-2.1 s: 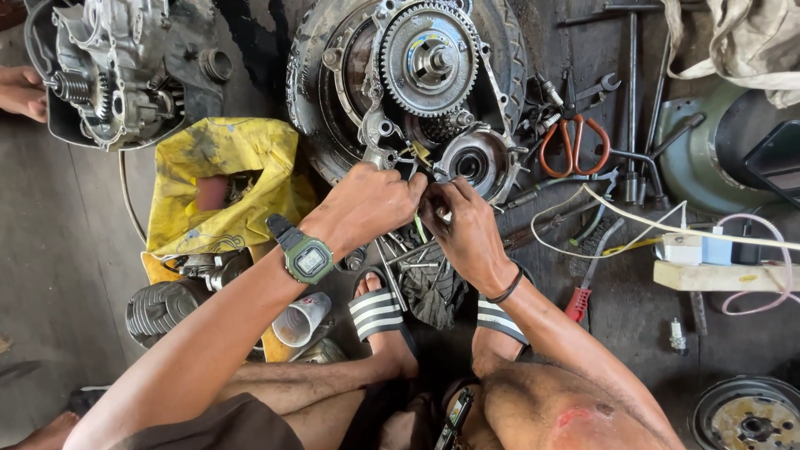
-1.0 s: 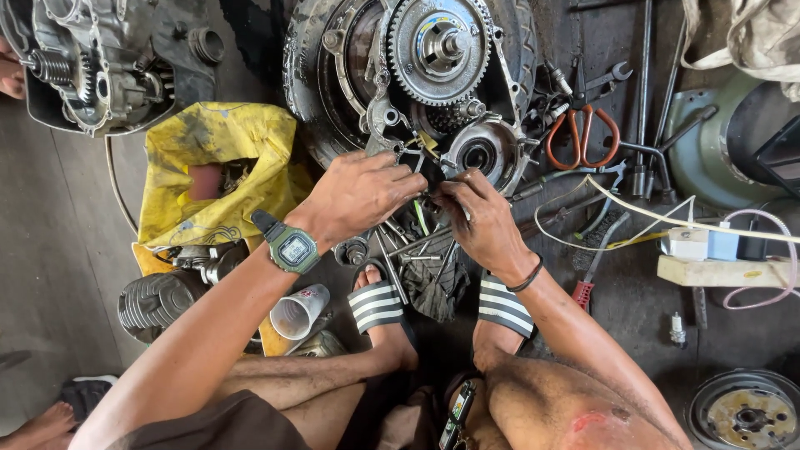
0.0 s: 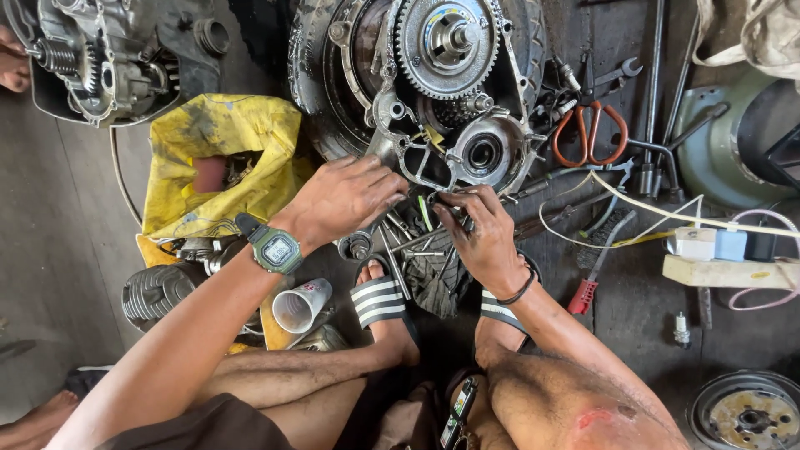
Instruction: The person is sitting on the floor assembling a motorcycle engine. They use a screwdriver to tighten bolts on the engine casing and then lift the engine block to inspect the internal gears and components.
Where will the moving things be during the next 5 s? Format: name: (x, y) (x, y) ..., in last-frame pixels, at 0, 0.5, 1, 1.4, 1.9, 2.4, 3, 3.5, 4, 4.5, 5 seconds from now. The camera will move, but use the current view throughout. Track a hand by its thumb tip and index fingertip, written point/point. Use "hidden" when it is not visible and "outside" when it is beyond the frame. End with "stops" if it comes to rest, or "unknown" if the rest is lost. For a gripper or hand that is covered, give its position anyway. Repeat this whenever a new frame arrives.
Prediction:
dark-handled screwdriver: (554, 217) (554, 217) (554, 217) (554, 217) (554, 217) (554, 217) (554, 217) (554, 217) (554, 217) (534, 210) (517, 203)
small metal bolt: (466, 224) (456, 211) (449, 219) (444, 257) (441, 265) (448, 301) hidden hidden hidden hidden hidden
left hand: (396, 197)/(393, 186) (408, 220)/(392, 228) (400, 182)/(399, 162) (401, 158)/(392, 146) (396, 151)/(389, 144) (389, 152)/(393, 146) (398, 166)/(385, 156) (402, 272)/(407, 260) (406, 272)/(426, 259) (436, 197)/(452, 186) (438, 256)/(447, 249)
right hand: (438, 206)/(443, 196) (437, 201)/(441, 203) (434, 206)/(437, 207) (427, 252)/(427, 249) (429, 264)/(430, 259) (435, 306)/(443, 301) (436, 283)/(445, 281) (469, 267)/(471, 268) (546, 219)/(567, 200) (514, 176)/(521, 176) (509, 187)/(521, 185)

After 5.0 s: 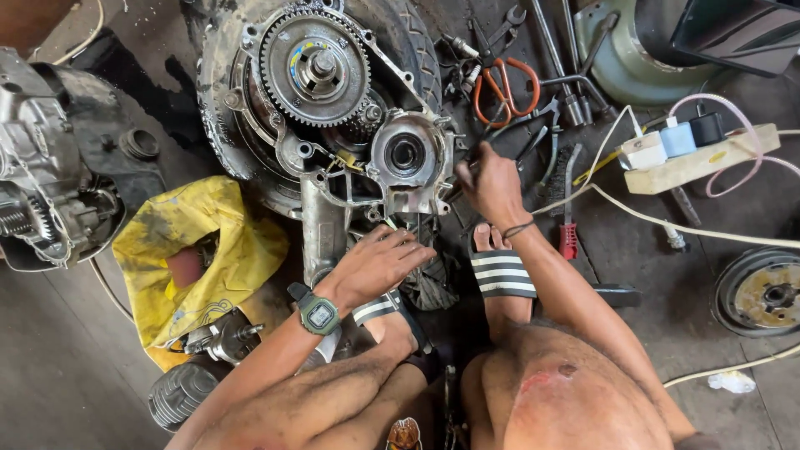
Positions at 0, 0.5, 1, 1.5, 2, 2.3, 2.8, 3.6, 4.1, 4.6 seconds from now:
dark-handled screwdriver: (465, 185) (475, 167) (459, 160) (457, 157) (459, 154) (457, 136) (440, 135) (457, 156) (453, 158) (455, 166)
left hand: (408, 265)/(415, 255) (374, 200)/(366, 170) (360, 176)/(340, 138) (354, 178)/(348, 148) stops
right hand: (457, 170)/(469, 164) (492, 184)/(478, 169) (473, 174)/(475, 180) (473, 175)/(481, 167) (481, 182)/(485, 168) (483, 155)/(482, 142) (472, 161)/(471, 158) (495, 186)/(476, 153) (484, 184)/(501, 186) (484, 187)/(476, 178)

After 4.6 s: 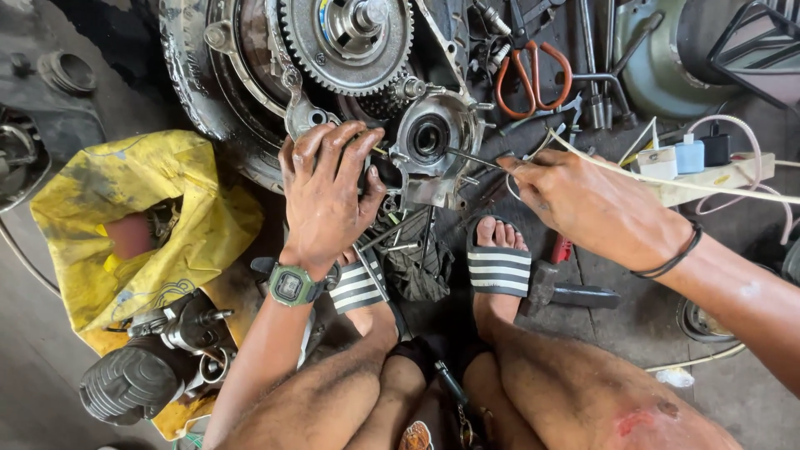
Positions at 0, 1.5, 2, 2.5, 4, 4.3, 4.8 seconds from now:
silver engine casing with large gear: (362, 110) (354, 127) (359, 127) (360, 121) (360, 122) (363, 124) (343, 117)
dark-handled screwdriver: (498, 165) hidden hidden hidden (506, 204) stops
screwdriver with teal collar: (515, 125) hidden (495, 174) (494, 177) (484, 143) (481, 116) (531, 117)
left hand: (371, 167)/(377, 130) (376, 180)/(368, 136) (378, 183)/(370, 135) (379, 180)/(372, 132) (383, 189)/(378, 141) (386, 195)/(379, 142) (295, 160)/(250, 118)
right hand: (519, 190)/(507, 177) (461, 174)/(443, 179) (482, 222)/(475, 214) (500, 198)/(500, 161) (495, 159)/(486, 124) (499, 104)/(488, 98) (521, 126)/(519, 97)

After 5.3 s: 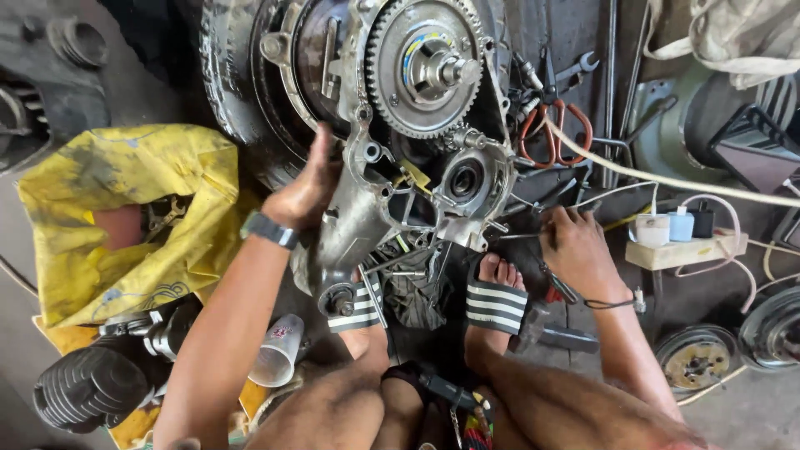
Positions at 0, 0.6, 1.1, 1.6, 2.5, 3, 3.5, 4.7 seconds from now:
silver engine casing with large gear: (406, 162) (397, 167) (404, 176) (409, 173) (424, 166) (424, 166) (422, 166) (415, 164)
left hand: (321, 133)/(355, 142) (344, 121)/(370, 130) (356, 156)/(372, 163) (362, 153)/(376, 158) (370, 161)/(388, 160) (370, 157)/(386, 161) (365, 156)/(380, 161) (357, 215)/(347, 141)
right hand: (542, 234)/(546, 225) (473, 208)/(475, 210) (489, 205)/(485, 215) (478, 201)/(479, 214) (484, 223)/(482, 230) (494, 231)/(485, 231) (490, 220)/(471, 210) (481, 120)/(526, 89)

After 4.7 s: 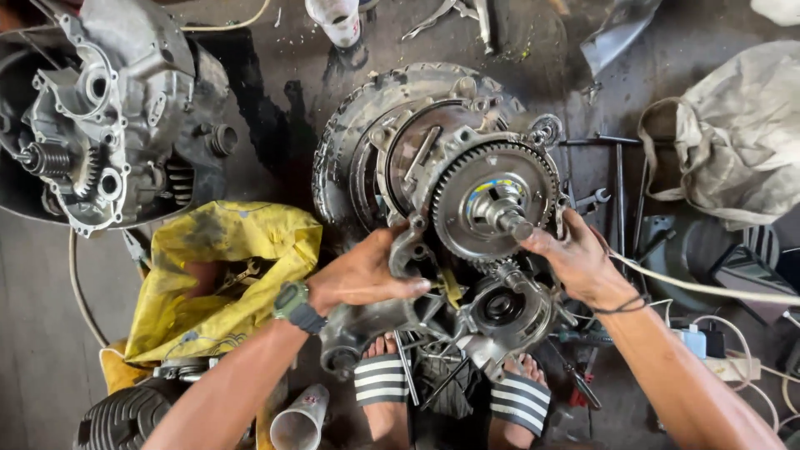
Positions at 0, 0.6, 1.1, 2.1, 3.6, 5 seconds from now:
silver engine casing with large gear: (465, 256) (478, 266) (461, 283) (437, 221) (398, 202) (398, 187)
left hand: (433, 288)/(422, 234) (430, 184)/(446, 201) (414, 201)/(410, 225) (402, 161)/(401, 175) (365, 161)/(382, 185) (293, 265)/(282, 283)
right hand: (520, 229)/(551, 210) (579, 289)/(567, 268) (541, 272)/(539, 280) (525, 201)/(544, 193) (412, 126)/(468, 101) (503, 173)/(489, 180)

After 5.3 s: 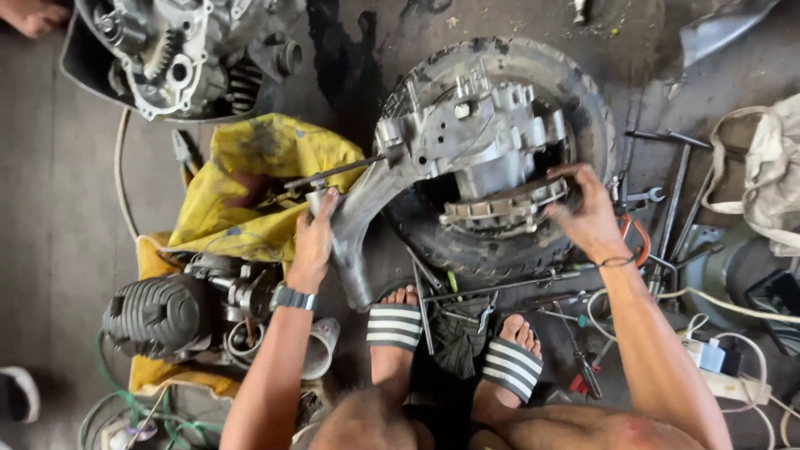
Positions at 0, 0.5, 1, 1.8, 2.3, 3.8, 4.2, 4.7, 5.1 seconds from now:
silver engine casing with large gear: (456, 153) (459, 155) (462, 159) (450, 147) (454, 166) (488, 83) (478, 131) (471, 139) (467, 138)
left hand: (333, 194)/(317, 210) (336, 176)/(310, 188) (335, 201)/(307, 202) (312, 173)/(306, 173) (314, 216)/(364, 226) (325, 124)/(337, 132) (328, 198)/(339, 205) (335, 198)/(367, 200) (327, 191)/(360, 194)
right hand: (551, 203)/(552, 178) (520, 230)/(540, 196) (586, 180)/(571, 187) (597, 186)/(572, 199) (588, 185)/(556, 196) (633, 127)/(615, 173) (608, 163)/(594, 197) (590, 140)/(609, 115) (584, 145)/(575, 132)

